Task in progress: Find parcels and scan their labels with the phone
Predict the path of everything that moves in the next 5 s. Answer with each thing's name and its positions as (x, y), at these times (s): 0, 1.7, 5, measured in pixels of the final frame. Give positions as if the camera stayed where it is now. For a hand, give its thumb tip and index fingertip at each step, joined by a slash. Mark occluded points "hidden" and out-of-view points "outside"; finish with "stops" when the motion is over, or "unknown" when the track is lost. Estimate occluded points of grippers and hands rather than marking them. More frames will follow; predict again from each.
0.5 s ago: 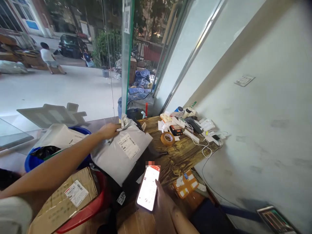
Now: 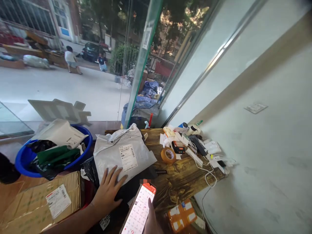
smartphone: (139, 209) (117, 178) hidden
grey plastic mailer: (123, 153) (124, 155) (17, 215)
black plastic parcel with shipping label: (134, 182) (134, 182) (105, 171)
left hand: (125, 197)/(127, 176) (106, 167)/(97, 167) (91, 163)/(80, 160)
right hand: (150, 196)/(139, 197) (129, 166)/(118, 166) unknown

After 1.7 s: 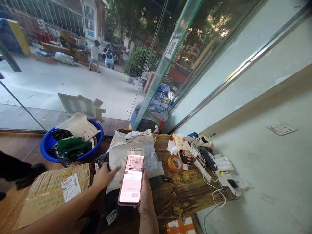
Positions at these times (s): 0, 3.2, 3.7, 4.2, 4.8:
smartphone: (132, 179) hidden hidden (126, 215) (124, 211)
grey plastic mailer: (133, 156) (43, 194) stops
black plastic parcel with shipping label: (115, 195) (116, 170) (113, 174) stops
left hand: (118, 166)/(109, 163) (105, 159)/(95, 154) (96, 164)/(95, 159) (97, 161)/(94, 155) (98, 159)/(95, 152)

